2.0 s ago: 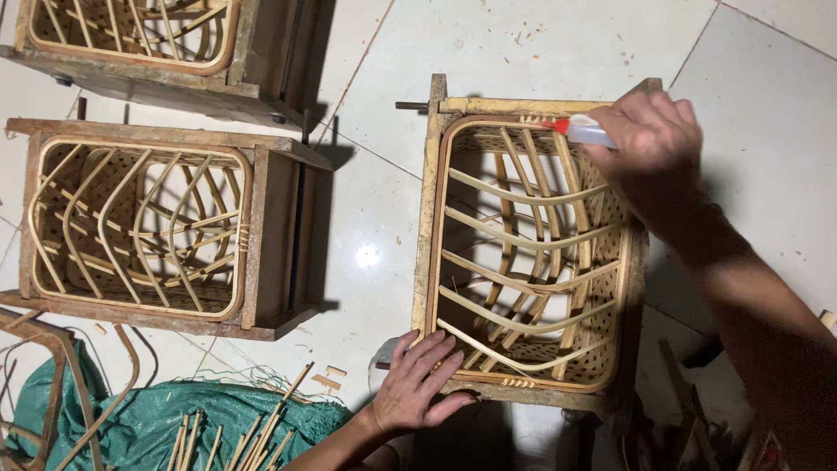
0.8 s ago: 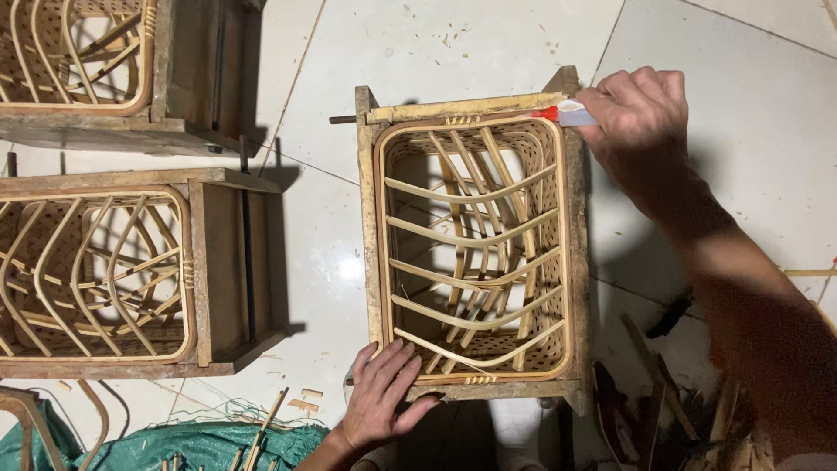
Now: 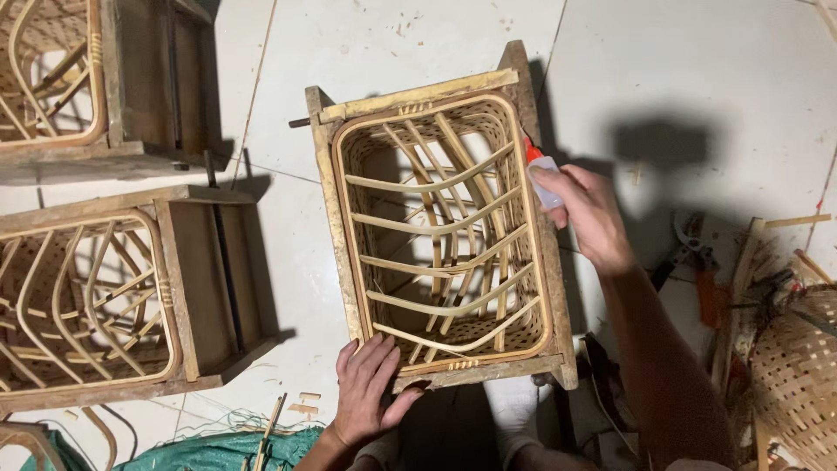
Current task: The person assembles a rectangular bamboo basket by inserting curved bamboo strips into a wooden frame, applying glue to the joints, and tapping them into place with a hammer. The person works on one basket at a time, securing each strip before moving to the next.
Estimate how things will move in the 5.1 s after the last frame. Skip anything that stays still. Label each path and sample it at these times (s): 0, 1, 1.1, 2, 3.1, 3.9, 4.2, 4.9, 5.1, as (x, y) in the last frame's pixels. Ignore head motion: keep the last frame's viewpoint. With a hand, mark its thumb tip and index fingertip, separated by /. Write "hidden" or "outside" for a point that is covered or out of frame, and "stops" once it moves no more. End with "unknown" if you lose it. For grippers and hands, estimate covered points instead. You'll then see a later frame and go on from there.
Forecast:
small glue bottle with red nozzle: (545, 181) (552, 236) (555, 254) (570, 345) (576, 410) (583, 384) (583, 383) (564, 384) (559, 393)
left hand: (417, 393)/(394, 352) (418, 392)/(395, 352) (419, 392)/(396, 352) (421, 393)/(398, 355) (424, 400)/(397, 359) (424, 399)/(430, 378) (427, 399)/(422, 370) (389, 376)/(359, 323) (383, 381)/(362, 325)
right hand: (540, 174)/(538, 191) (549, 236)/(544, 246) (551, 258)/(549, 267) (561, 348)/(569, 359) (567, 407)/(567, 414) (592, 406)/(591, 372) (595, 404)/(590, 370) (571, 403)/(574, 372) (559, 417)/(564, 378)

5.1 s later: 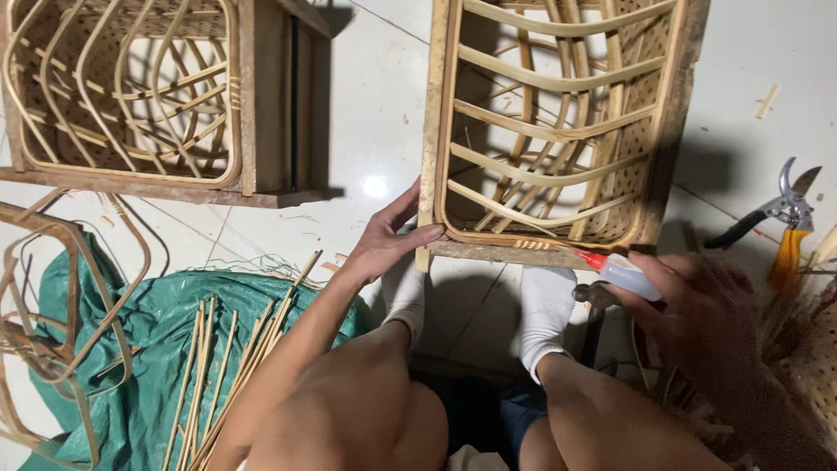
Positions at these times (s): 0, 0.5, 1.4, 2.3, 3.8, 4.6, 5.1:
small glue bottle with red nozzle: (626, 276) (591, 270) (507, 261) (505, 211) (442, 99) (446, 12) outside
left hand: (436, 232)/(421, 177) (430, 231)/(402, 176) (419, 230)/(400, 179) (420, 232)/(407, 181) (420, 232)/(409, 186) (415, 229)/(406, 182) (414, 224)/(406, 178)
right hand: (619, 299)/(638, 262) (593, 287)/(602, 252) (506, 275)/(508, 241) (517, 238)/(498, 184) (468, 71)/(431, 65) outside outside

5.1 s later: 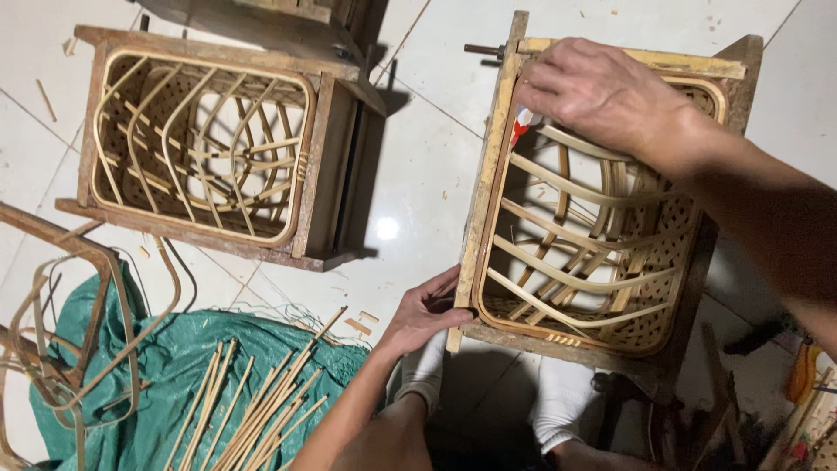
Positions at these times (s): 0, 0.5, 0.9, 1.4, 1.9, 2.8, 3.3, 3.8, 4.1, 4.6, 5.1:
small glue bottle with red nozzle: (530, 113) (548, 59) (542, 43) (584, 53) (539, 86) (619, 76) (612, 65) (664, 69) (690, 77) (743, 78) (750, 74)
right hand: (565, 90)/(523, 80) (591, 49)/(540, 39) (581, 24)/(545, 12) (608, 47)/(583, 28) (582, 80)/(536, 62) (623, 93)/(633, 61) (629, 80)/(634, 55) (672, 86)/(682, 55) (699, 97)/(709, 61) (742, 82)/(761, 60) (761, 93)/(772, 61)

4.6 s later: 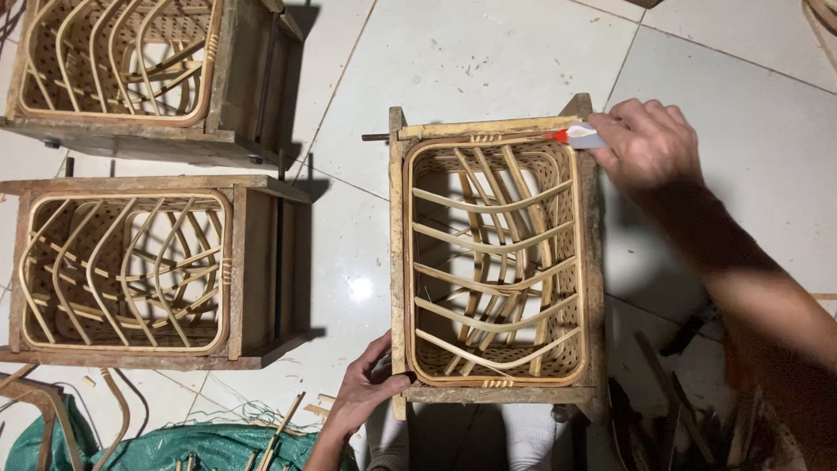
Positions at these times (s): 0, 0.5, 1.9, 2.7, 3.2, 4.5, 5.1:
small glue bottle with red nozzle: (586, 136) (594, 130) (595, 269) (594, 317) (593, 291) (596, 345) (598, 413)
right hand: (586, 140)/(595, 121) (608, 143)/(606, 118) (591, 268)/(588, 278) (590, 318)/(586, 326) (588, 290)/(591, 309) (592, 342)/(592, 353) (592, 416)/(591, 423)

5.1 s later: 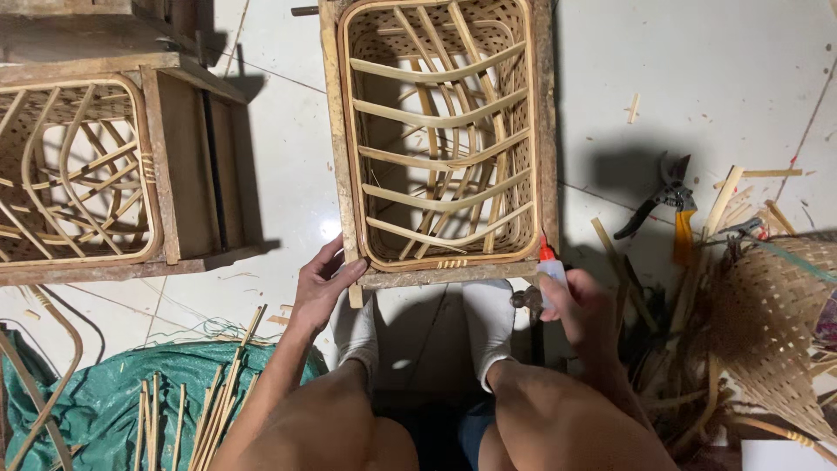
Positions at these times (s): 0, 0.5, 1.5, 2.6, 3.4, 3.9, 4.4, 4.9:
small glue bottle with red nozzle: (553, 281) (560, 280) (581, 267) (494, 275) (439, 280) (415, 281) (361, 203) (350, 187)
left hand: (363, 266)/(350, 231) (364, 265)/(351, 231) (376, 280)/(351, 237) (371, 283)/(342, 235) (368, 287)/(338, 239) (370, 289)/(340, 242) (359, 276)/(343, 240) (359, 275)/(343, 240)
right hand: (547, 283)/(546, 293) (548, 284)/(555, 290) (583, 281)/(586, 252) (499, 287)/(496, 262) (446, 291)/(438, 260) (418, 297)/(400, 271) (378, 186)/(352, 184) (379, 171)/(341, 169)

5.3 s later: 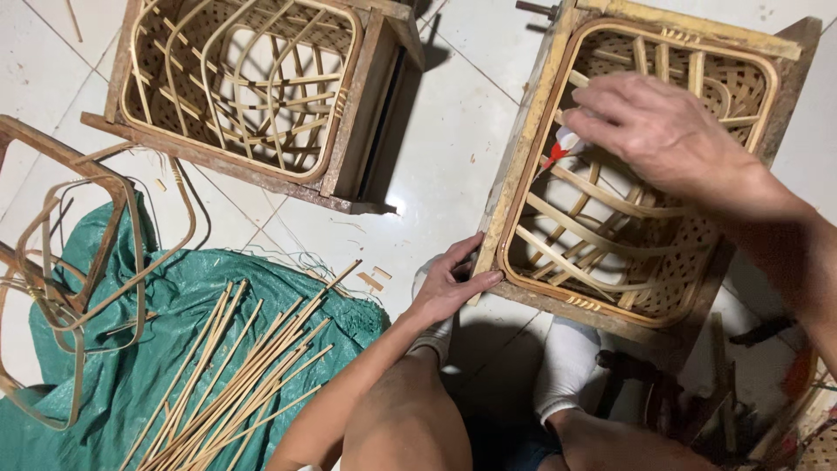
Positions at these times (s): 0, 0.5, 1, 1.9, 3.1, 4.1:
small glue bottle with red nozzle: (570, 136) (589, 87) (591, 47) outside (653, 8) (827, 133)
left hand: (495, 276)/(482, 234) (495, 274)/(482, 231) (495, 270)/(482, 225) (496, 270)/(480, 221) (493, 265)/(481, 221) (471, 263)/(460, 226)
right hand: (613, 125)/(570, 111) (629, 74)/(594, 62) (632, 46)/(594, 26) outside (679, 18)/outside (794, 147)/(827, 129)

